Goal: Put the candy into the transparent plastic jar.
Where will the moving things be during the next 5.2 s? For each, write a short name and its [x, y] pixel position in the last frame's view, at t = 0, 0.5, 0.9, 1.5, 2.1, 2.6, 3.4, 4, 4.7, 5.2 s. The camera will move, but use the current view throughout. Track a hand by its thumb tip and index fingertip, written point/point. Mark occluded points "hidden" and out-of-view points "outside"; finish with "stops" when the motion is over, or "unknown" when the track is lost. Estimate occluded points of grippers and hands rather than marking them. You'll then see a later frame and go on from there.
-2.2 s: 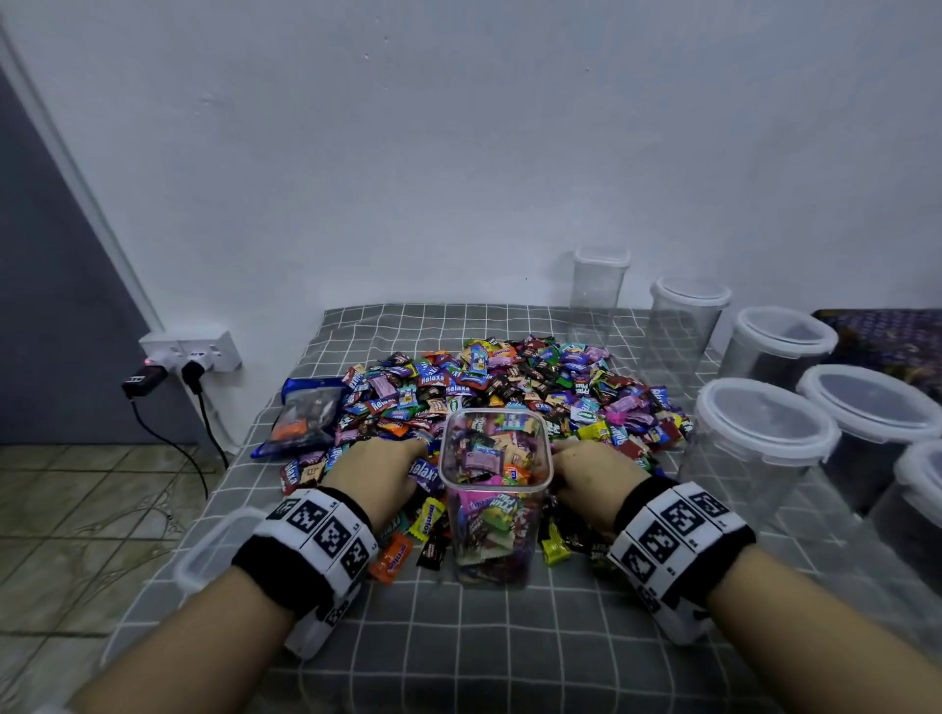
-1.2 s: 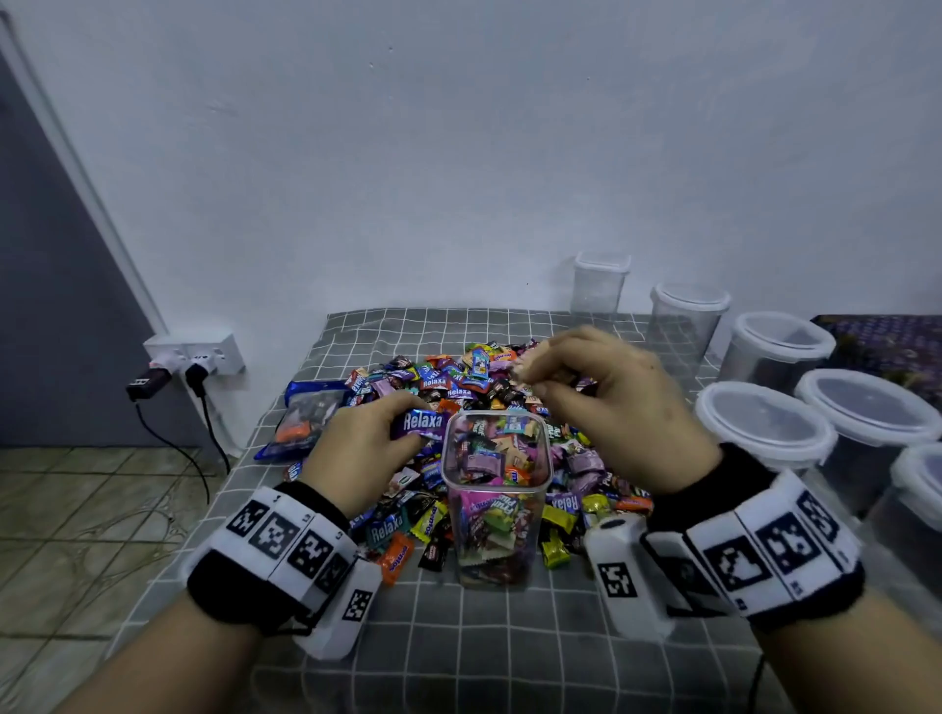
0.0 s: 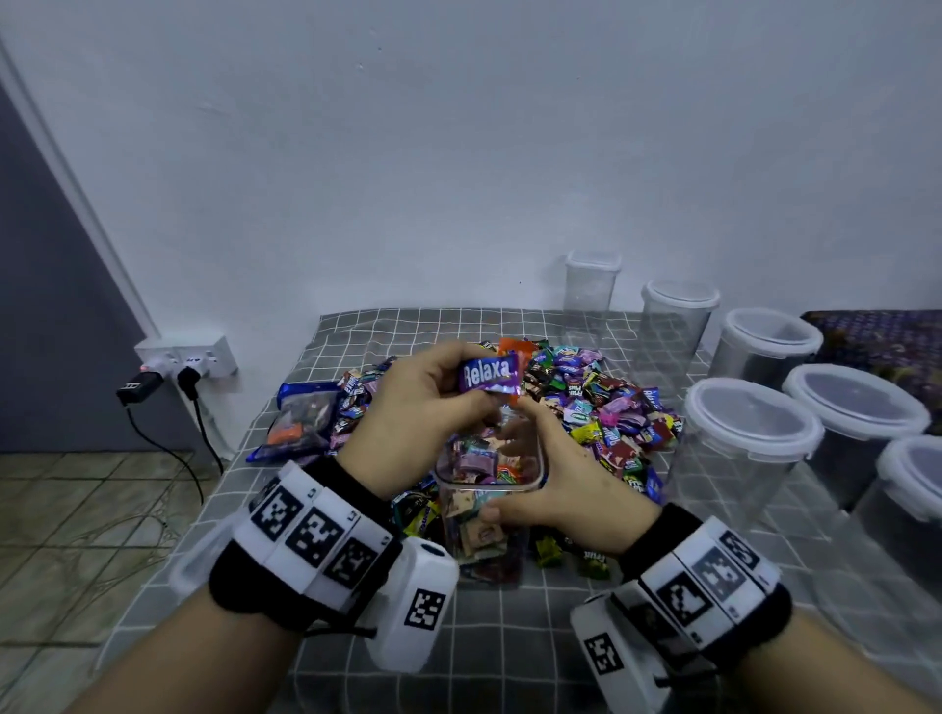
candy handful with blue Relaxa wrapper: [490, 372] [504, 414] hidden hidden hidden hidden hidden hidden hidden hidden
candy handful with yellow wrappers: hidden hidden hidden hidden hidden hidden [558, 449] [509, 403] [485, 511] [485, 511]
candy handful with dark and green wrappers: hidden hidden hidden hidden hidden hidden [411, 454] [419, 396] [467, 402] [475, 438]
left hand: [493, 404]/[505, 373] [516, 437]/[523, 402] [502, 414]/[510, 401] [412, 492]/[419, 416] [405, 521]/[428, 461] [408, 484]/[410, 483] [413, 454]/[423, 450] [417, 399]/[433, 384] [477, 407]/[498, 392] [505, 451]/[525, 403]
right hand: [475, 511]/[498, 396] [482, 514]/[498, 400] [475, 517]/[504, 390] [551, 543]/[522, 430] [532, 544]/[507, 462] [525, 503]/[508, 478] [536, 450]/[540, 439] [502, 421]/[498, 392] [489, 512]/[500, 413] [485, 510]/[505, 405]

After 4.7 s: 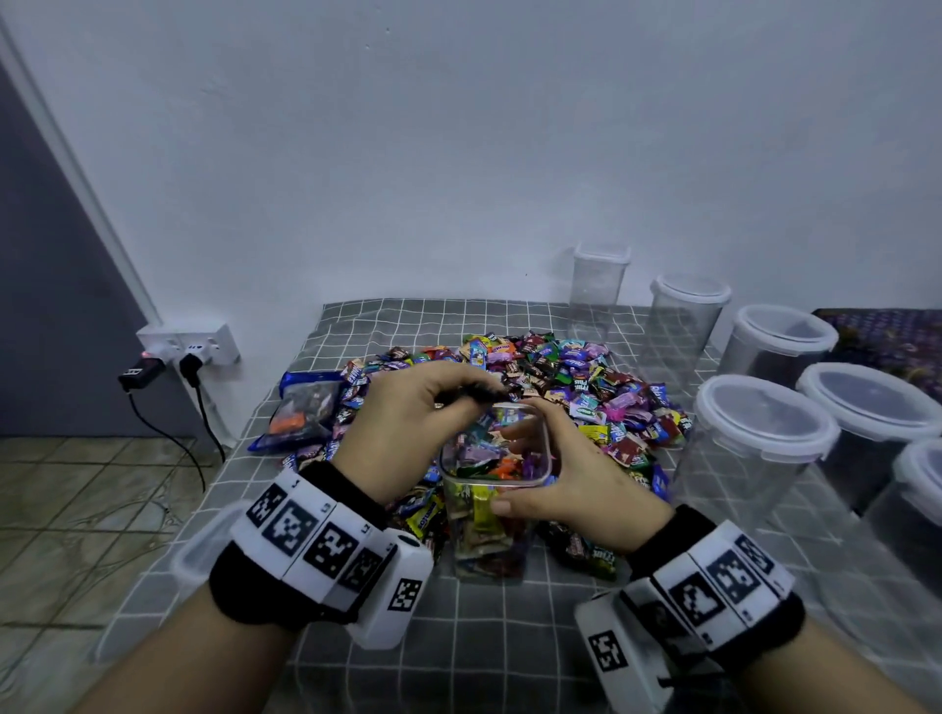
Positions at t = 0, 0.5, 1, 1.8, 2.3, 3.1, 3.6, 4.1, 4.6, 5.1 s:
candy handful with dark and green wrappers: [474, 395] [482, 432] hidden hidden hidden hidden hidden hidden hidden hidden
candy handful with brown wrappers: hidden hidden hidden hidden hidden hidden hidden [569, 397] [499, 392] [487, 436]
candy handful with dark and light blue wrappers: hidden hidden hidden hidden hidden hidden hidden [405, 425] [416, 379] [420, 370]
left hand: [484, 400]/[507, 385] [513, 445]/[534, 396] [447, 371]/[461, 365] [439, 508]/[445, 449] [433, 467]/[430, 479] [442, 484]/[447, 462] [434, 458]/[436, 468] [414, 429]/[423, 432] [442, 381]/[449, 378] [449, 371]/[459, 365]
right hand: [494, 507]/[507, 406] [491, 504]/[512, 398] [556, 391]/[530, 368] [517, 503]/[536, 432] [535, 481]/[530, 470] [517, 487]/[502, 447] [528, 458]/[517, 453] [557, 409]/[553, 390] [473, 414]/[467, 383] [473, 414]/[469, 385]

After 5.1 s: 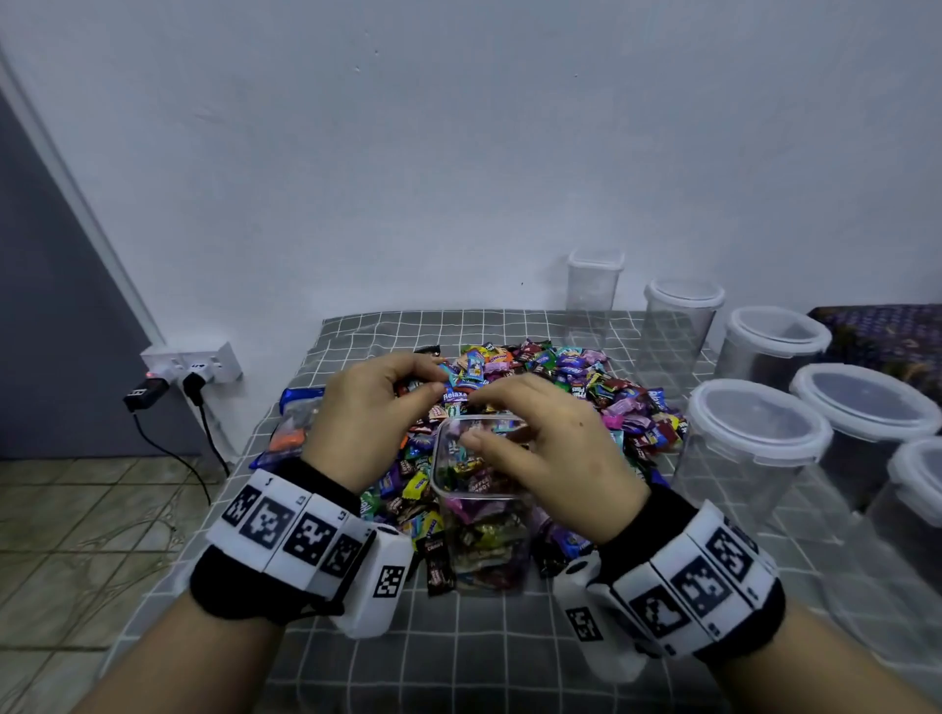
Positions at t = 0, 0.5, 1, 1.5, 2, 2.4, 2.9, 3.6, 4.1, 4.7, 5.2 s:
candy handful with dark and light blue wrappers: [415, 384] [481, 435] [490, 456] [488, 463] [488, 463] [488, 463] [488, 463] [488, 463] [488, 463] hidden hidden
candy handful with purple wrappers: hidden hidden hidden hidden hidden hidden hidden [563, 450] [502, 398] [471, 451] [491, 458]
candy handful with yellow and black wrappers: hidden hidden hidden hidden hidden hidden hidden [417, 453] [424, 408] [423, 405] [494, 395]
left hand: [441, 384]/[450, 379] [499, 439]/[515, 425] [500, 441]/[537, 407] [425, 448]/[427, 355] [394, 591]/[422, 464] [402, 570]/[432, 485] [417, 503]/[424, 500] [413, 459]/[427, 449] [412, 419]/[431, 404] [408, 419]/[427, 401] [480, 415]/[500, 397]
right hand: [462, 429]/[460, 398] [466, 525]/[507, 395] [470, 518]/[500, 404] [538, 535]/[528, 420] [561, 582]/[528, 470] [547, 569]/[521, 496] [542, 505]/[538, 501] [562, 449]/[552, 441] [510, 399]/[496, 385] [463, 447]/[470, 380] [491, 525]/[493, 430]

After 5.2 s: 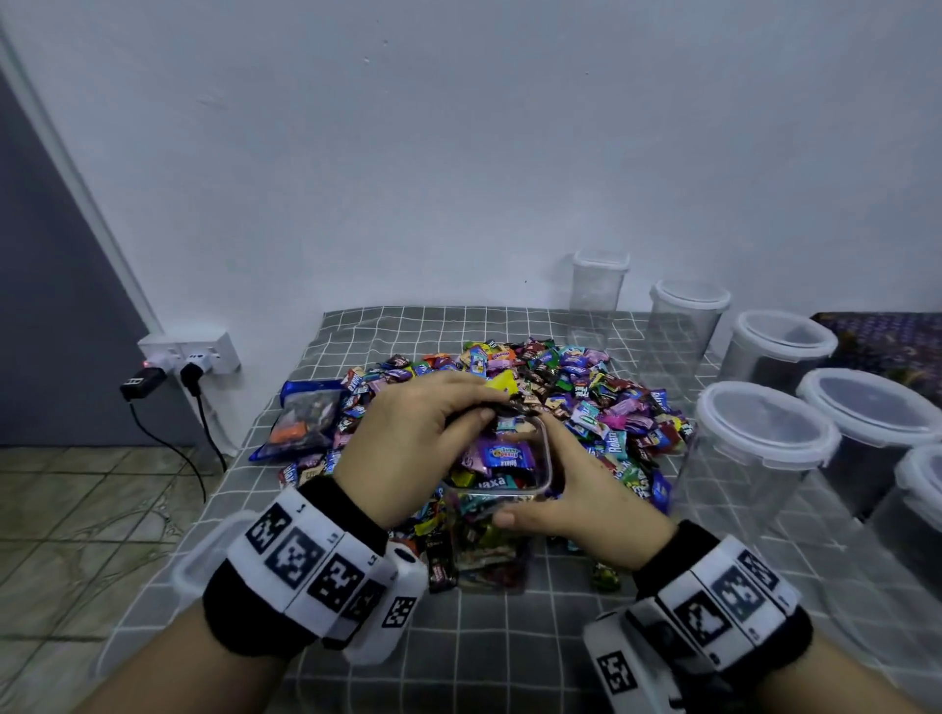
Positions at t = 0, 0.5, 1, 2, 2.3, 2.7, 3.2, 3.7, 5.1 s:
candy handful with yellow and black wrappers: [502, 392] [510, 427] [531, 436] [508, 442] [508, 442] [508, 442] [508, 442] [508, 442] hidden
candy handful with teal wrapper: hidden hidden hidden hidden hidden hidden [575, 461] [517, 397] hidden
candy handful with mixed wrappers: hidden hidden hidden hidden hidden hidden [422, 444] [424, 397] [516, 449]
left hand: [490, 411]/[510, 394] [509, 413]/[517, 397] [522, 455]/[537, 455] [423, 565]/[442, 492] [416, 511]/[426, 503] [419, 500]/[413, 509] [418, 442]/[429, 433] [436, 396]/[448, 376] [532, 442]/[538, 431]
right hand: [498, 523]/[502, 426] [491, 519]/[503, 425] [493, 521]/[501, 432] [573, 558]/[532, 474] [567, 514]/[538, 485] [569, 492]/[558, 491] [573, 464]/[564, 463] [520, 402]/[511, 392] [509, 518]/[506, 428]

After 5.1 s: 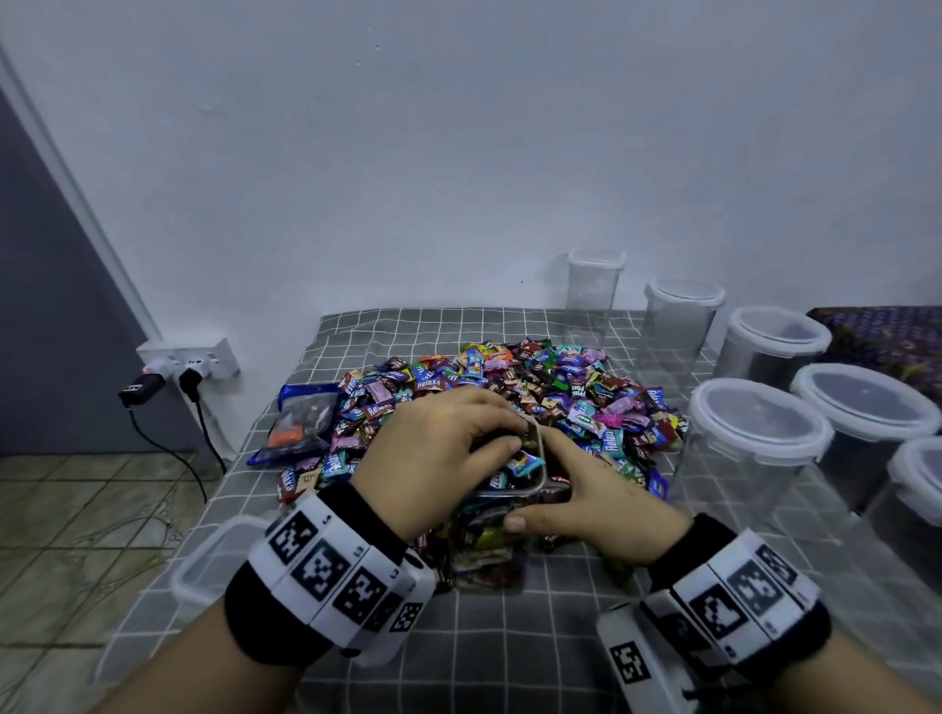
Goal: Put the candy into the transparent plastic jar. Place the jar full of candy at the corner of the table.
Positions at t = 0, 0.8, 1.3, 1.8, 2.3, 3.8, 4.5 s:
square clear plastic jar: [492, 505] [489, 509] [488, 505] [484, 497] [414, 315] stops
left hand: [524, 441]/[531, 430] [524, 455]/[523, 456] [505, 505]/[456, 379] [492, 511]/[473, 416] [428, 312]/[381, 270] [473, 275]/[417, 242] [778, 463]/[738, 370]
right hand: [503, 518]/[499, 428] [494, 523]/[501, 436] [516, 590]/[538, 489] [524, 592]/[536, 505] [515, 583]/[537, 502] [503, 567]/[539, 494] [553, 602]/[567, 522]

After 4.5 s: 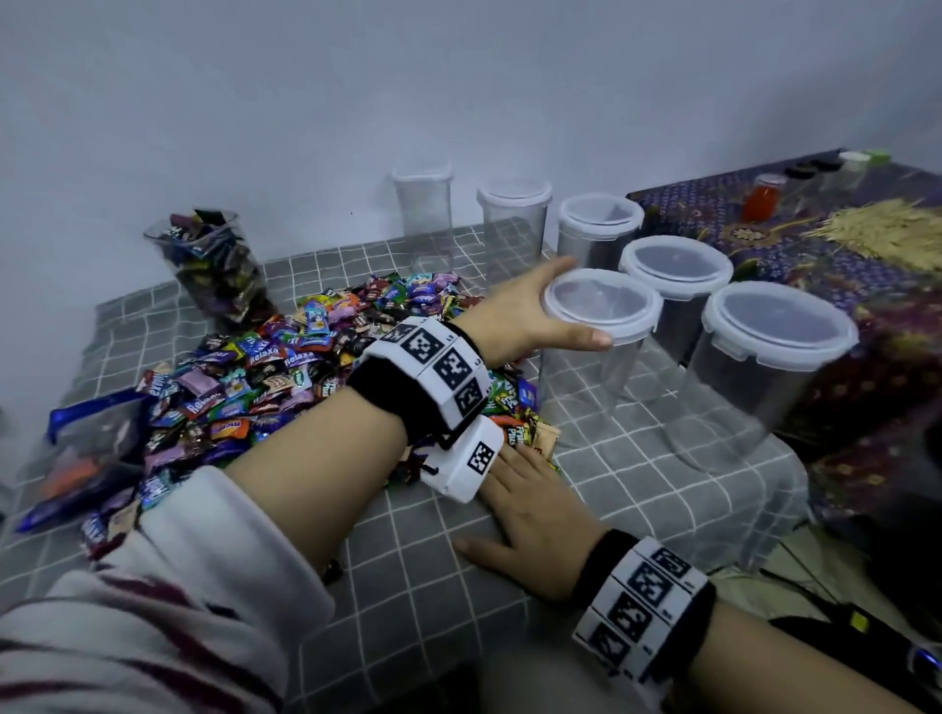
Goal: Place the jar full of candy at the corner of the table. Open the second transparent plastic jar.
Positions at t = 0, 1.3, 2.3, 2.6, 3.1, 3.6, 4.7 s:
round clear plastic jar with lid: [592, 353] [379, 469] [378, 458] stops
left hand: [619, 344]/[573, 262] [362, 488]/[340, 345] [322, 365]/[312, 409] [333, 365]/[335, 372] [331, 358]/[331, 364] [339, 353]/[342, 363] [311, 390]/[303, 429]
right hand: [449, 543]/[450, 456] [446, 538]/[445, 433] [394, 365]/[421, 397] [393, 363]/[421, 401] [393, 371]/[408, 398] [381, 373]/[405, 379] [389, 378]/[421, 364]

